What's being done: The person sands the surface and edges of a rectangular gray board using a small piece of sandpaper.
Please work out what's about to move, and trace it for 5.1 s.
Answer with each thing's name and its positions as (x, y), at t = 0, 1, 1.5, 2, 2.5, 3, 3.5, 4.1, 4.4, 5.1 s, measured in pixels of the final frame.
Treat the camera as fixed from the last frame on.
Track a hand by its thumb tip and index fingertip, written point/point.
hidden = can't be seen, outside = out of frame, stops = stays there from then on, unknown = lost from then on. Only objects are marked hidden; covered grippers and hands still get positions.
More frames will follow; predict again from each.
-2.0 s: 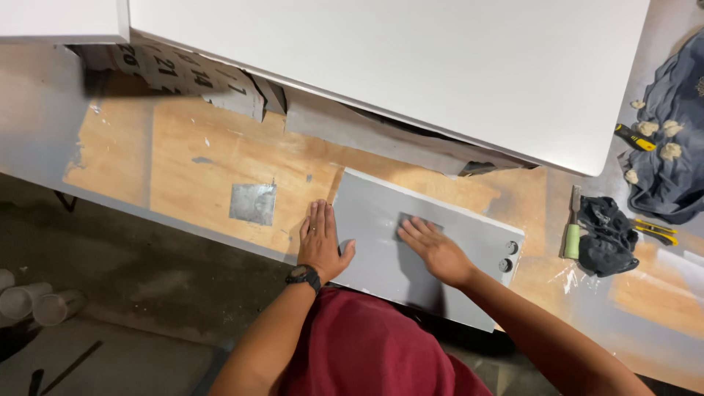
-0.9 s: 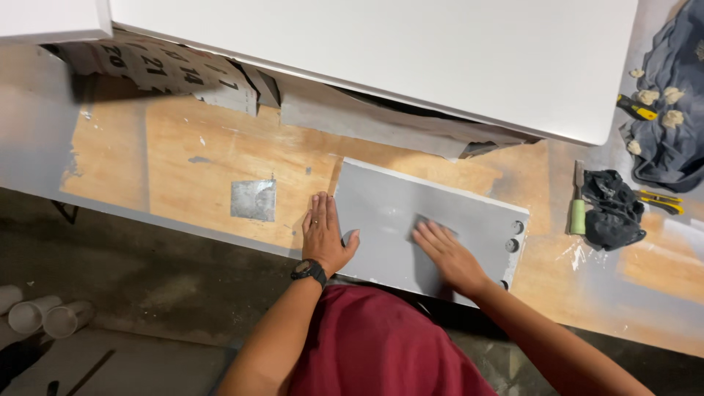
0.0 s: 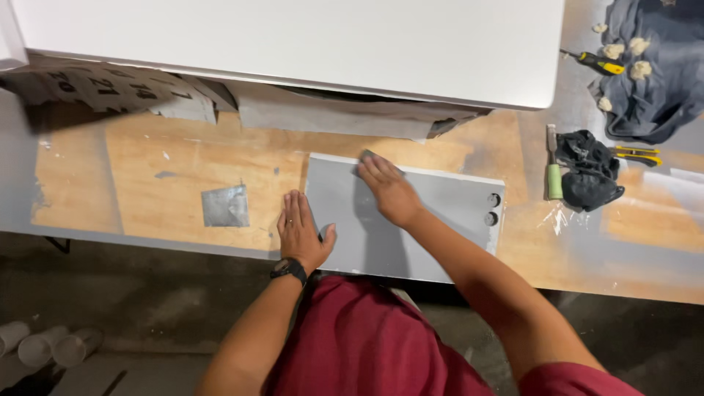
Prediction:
small dark gray sandpaper piece: (375, 165) (453, 230) (463, 242) (438, 222) (428, 187) (424, 173) (449, 193) (428, 194) (457, 224) (482, 248)
left hand: (332, 226)/(303, 195) (333, 226)/(302, 195) (333, 226)/(303, 195) (334, 220)/(302, 194) (353, 217)/(318, 188) (362, 273)/(346, 215) (360, 253)/(360, 220) (371, 258)/(371, 233) (371, 258)/(371, 233) (378, 250)/(380, 214)
right hand: (378, 185)/(359, 166) (453, 251)/(433, 231) (469, 266)/(448, 242) (444, 247)/(425, 221) (427, 209)/(414, 184) (422, 192)/(414, 165) (449, 217)/(440, 186) (430, 216)/(412, 191) (463, 247)/(443, 223) (488, 271)/(466, 245)

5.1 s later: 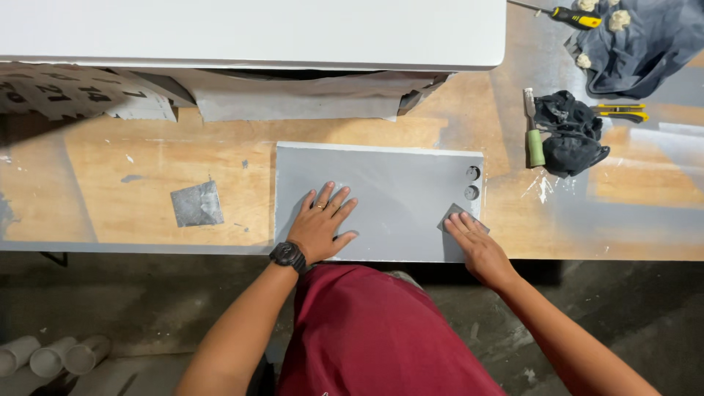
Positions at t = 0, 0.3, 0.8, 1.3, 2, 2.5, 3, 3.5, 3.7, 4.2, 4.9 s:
small dark gray sandpaper piece: (462, 223) (404, 156) (430, 165) (437, 193) (441, 155) (444, 182) (437, 211) (433, 231) (462, 164) (454, 191) (470, 163)
right hand: (470, 245)/(445, 222) (408, 174)/(388, 154) (432, 187)/(417, 164) (439, 217)/(424, 189) (438, 181)/(434, 150) (444, 209)/(437, 175) (435, 237)/(431, 204) (429, 258)/(426, 225) (453, 184)/(454, 154) (447, 214)/(444, 183) (460, 187)/(464, 157)

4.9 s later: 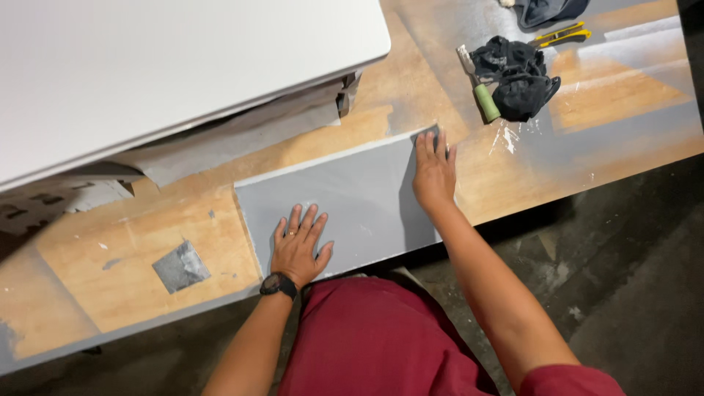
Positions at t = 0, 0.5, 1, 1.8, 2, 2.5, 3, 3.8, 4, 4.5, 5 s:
small dark gray sandpaper piece: (429, 141) (432, 154) (439, 162) (427, 173) (446, 151) (412, 178) (442, 157) (443, 157) (446, 157) (443, 159) (456, 157)
right hand: (427, 166)/(422, 136) (429, 181)/(424, 150) (434, 189)/(432, 158) (428, 200)/(418, 172) (443, 178)/(438, 149) (419, 205)/(402, 179) (429, 156)/(446, 147) (431, 153)/(447, 155) (429, 155)/(449, 154) (427, 158)/(447, 158) (437, 159)/(457, 161)

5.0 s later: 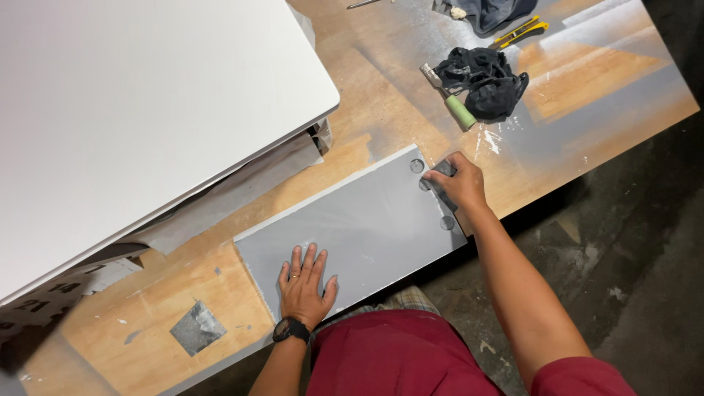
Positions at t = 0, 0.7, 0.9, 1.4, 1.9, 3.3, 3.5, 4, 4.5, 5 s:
small dark gray sandpaper piece: (442, 169) (433, 148) (409, 147) (417, 144) (417, 159) (410, 160) (401, 172) (415, 160) (382, 182) (384, 178)
left hand: (333, 279)/(324, 252) (332, 280)/(324, 253) (333, 280)/(324, 253) (333, 279)/(326, 252) (334, 278)/(326, 251) (334, 278)/(327, 252) (334, 278)/(327, 252) (334, 277)/(327, 251) (333, 279)/(325, 254) (305, 316)/(306, 281)
right hand: (425, 175)/(445, 173) (417, 150)/(441, 152) (394, 153)/(417, 149) (404, 154)/(414, 132) (405, 176)/(415, 152) (395, 178)/(393, 167) (407, 163)/(407, 151) (382, 206)/(373, 193) (395, 185)/(392, 173) (386, 193)/(375, 186)

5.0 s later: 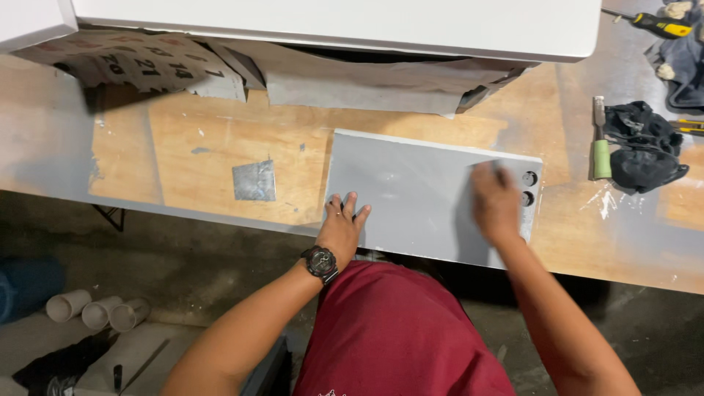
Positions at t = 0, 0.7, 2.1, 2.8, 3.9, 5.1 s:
small dark gray sandpaper piece: (489, 172) (472, 165) (489, 180) (500, 173) (371, 140) (352, 150)
left hand: (349, 234)/(366, 208) (350, 235)/(365, 210) (355, 239)/(365, 212) (344, 247)/(358, 222) (344, 243)/(359, 218) (356, 240)/(365, 219)
right hand: (479, 185)/(476, 173) (462, 180)/(455, 167) (480, 194)/(476, 175) (493, 190)/(487, 169) (374, 161)/(359, 145) (364, 171)/(338, 157)

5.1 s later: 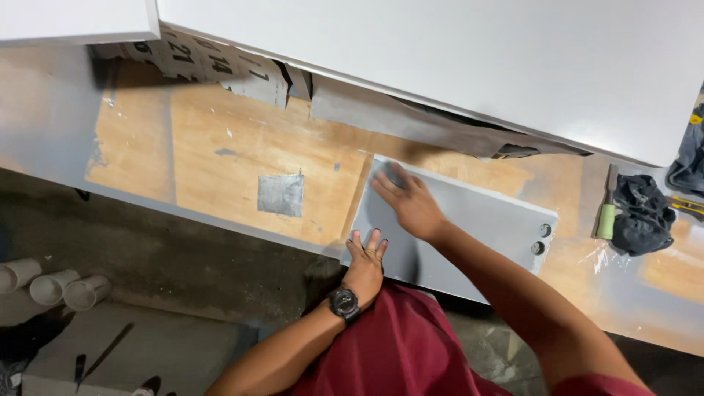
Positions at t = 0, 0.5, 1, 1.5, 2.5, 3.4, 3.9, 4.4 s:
small dark gray sandpaper piece: (388, 176) (431, 184) (529, 210) (369, 164) (381, 178) (378, 183) (434, 209) (474, 229)
left hand: (374, 262)/(384, 242) (398, 274)/(374, 235) (432, 264)/(376, 232) (433, 261)/(377, 226) (441, 273)/(377, 226) (441, 270)/(379, 223) (428, 261)/(376, 228) (428, 262)/(376, 229)
right hand: (397, 198)/(374, 180) (438, 207)/(420, 189) (536, 228)/(516, 214) (390, 175)/(359, 169) (398, 193)/(371, 186) (395, 197)/(365, 190) (448, 224)/(420, 215) (486, 246)/(458, 233)

